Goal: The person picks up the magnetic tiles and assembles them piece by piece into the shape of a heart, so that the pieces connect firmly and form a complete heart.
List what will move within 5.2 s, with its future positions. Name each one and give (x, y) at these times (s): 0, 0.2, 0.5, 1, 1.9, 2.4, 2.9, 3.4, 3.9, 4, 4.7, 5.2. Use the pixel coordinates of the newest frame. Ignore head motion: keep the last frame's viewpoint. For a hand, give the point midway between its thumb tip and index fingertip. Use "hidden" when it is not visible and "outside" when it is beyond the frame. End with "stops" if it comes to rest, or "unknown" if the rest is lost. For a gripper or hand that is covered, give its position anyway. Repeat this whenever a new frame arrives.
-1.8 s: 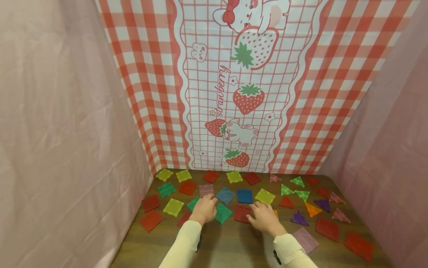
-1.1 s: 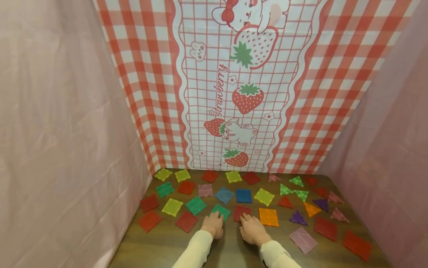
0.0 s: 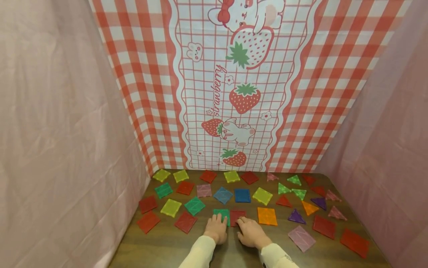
green square magnetic tile: (221, 217) (223, 216) (224, 217) (225, 217) (226, 217) (226, 218) (229, 219) stops
dark blue square magnetic tile: (242, 195) (242, 195) (242, 195) (242, 195) (242, 195) (241, 204) stops
light blue square magnetic tile: (223, 195) (223, 195) (223, 195) (223, 195) (223, 195) (223, 195) (223, 195) (223, 195) (223, 195) (223, 195) (226, 203) (225, 205)
left hand: (230, 224) (234, 227) (235, 228) (236, 229) (238, 230) (238, 230) (234, 226) (230, 212) (233, 208) (233, 210) (235, 215) (232, 219)
right hand: (241, 226) (240, 227) (241, 225) (242, 223) (241, 206) (242, 213) (243, 215) (242, 217) (242, 217) (242, 217) (242, 216) (241, 220)

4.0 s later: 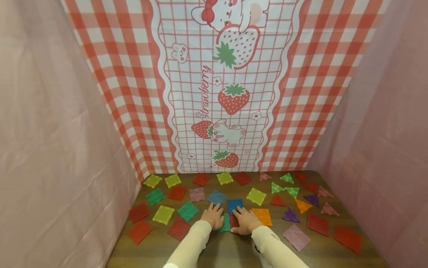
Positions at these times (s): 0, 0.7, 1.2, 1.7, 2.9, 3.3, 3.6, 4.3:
light blue square magnetic tile: (217, 198) (219, 206) stops
left hand: (227, 212) (229, 218) (226, 222) (226, 222) (195, 214) (196, 214) (196, 214) (200, 214)

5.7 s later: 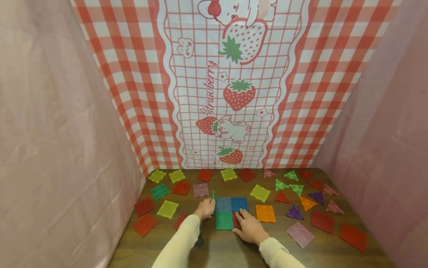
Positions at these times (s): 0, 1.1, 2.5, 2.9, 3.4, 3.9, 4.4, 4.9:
orange square magnetic tile: (265, 214) hidden (253, 206) (247, 199) stops
left hand: (219, 200) (219, 198) (218, 199) (218, 199) (218, 199) (218, 201) (215, 208) (198, 225)
right hand: (238, 221) (256, 207) (255, 208) (250, 204) (253, 199) (251, 199) (251, 205) (252, 205)

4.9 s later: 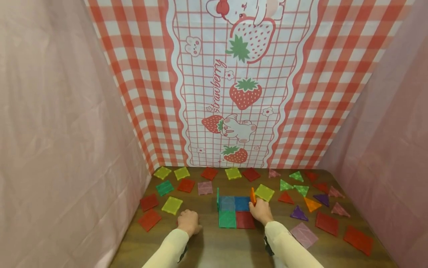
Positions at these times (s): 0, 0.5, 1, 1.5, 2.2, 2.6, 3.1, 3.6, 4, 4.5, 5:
dark red square magnetic tile: (188, 218) (192, 217) (199, 212) (216, 172) (230, 186) (229, 191) stops
left hand: (202, 222) (198, 224) (198, 213) (216, 172) (231, 187) (230, 190) (230, 190) (228, 187) (227, 187) (226, 187) (215, 190)

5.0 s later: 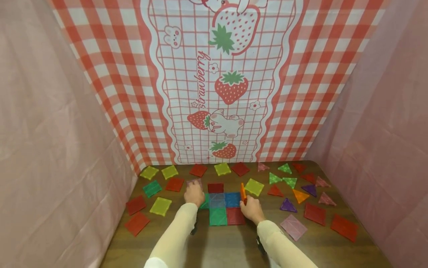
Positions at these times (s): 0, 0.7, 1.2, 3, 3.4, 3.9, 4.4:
pink square magnetic tile: (293, 227) (293, 227) (293, 227) (285, 226) (277, 226) (249, 175) (231, 173)
left hand: (204, 188) (207, 204) (205, 199) (213, 194) stops
right hand: (246, 201) (246, 202) (246, 202) (287, 226) (281, 228) (254, 177) (236, 172)

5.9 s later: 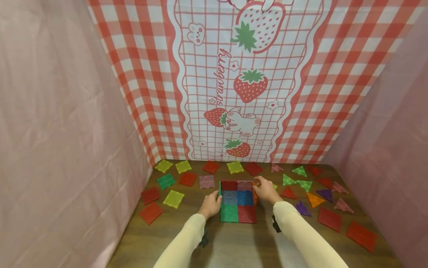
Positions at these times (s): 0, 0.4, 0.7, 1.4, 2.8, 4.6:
bright red square magnetic tile: (150, 213) (150, 213) (150, 213) (154, 211) (220, 206) (221, 206)
left hand: (224, 192) (219, 197) (201, 199) (160, 214) (226, 204) (225, 198)
right hand: (257, 183) (256, 189) (257, 189) (256, 189) (258, 190) (324, 208)

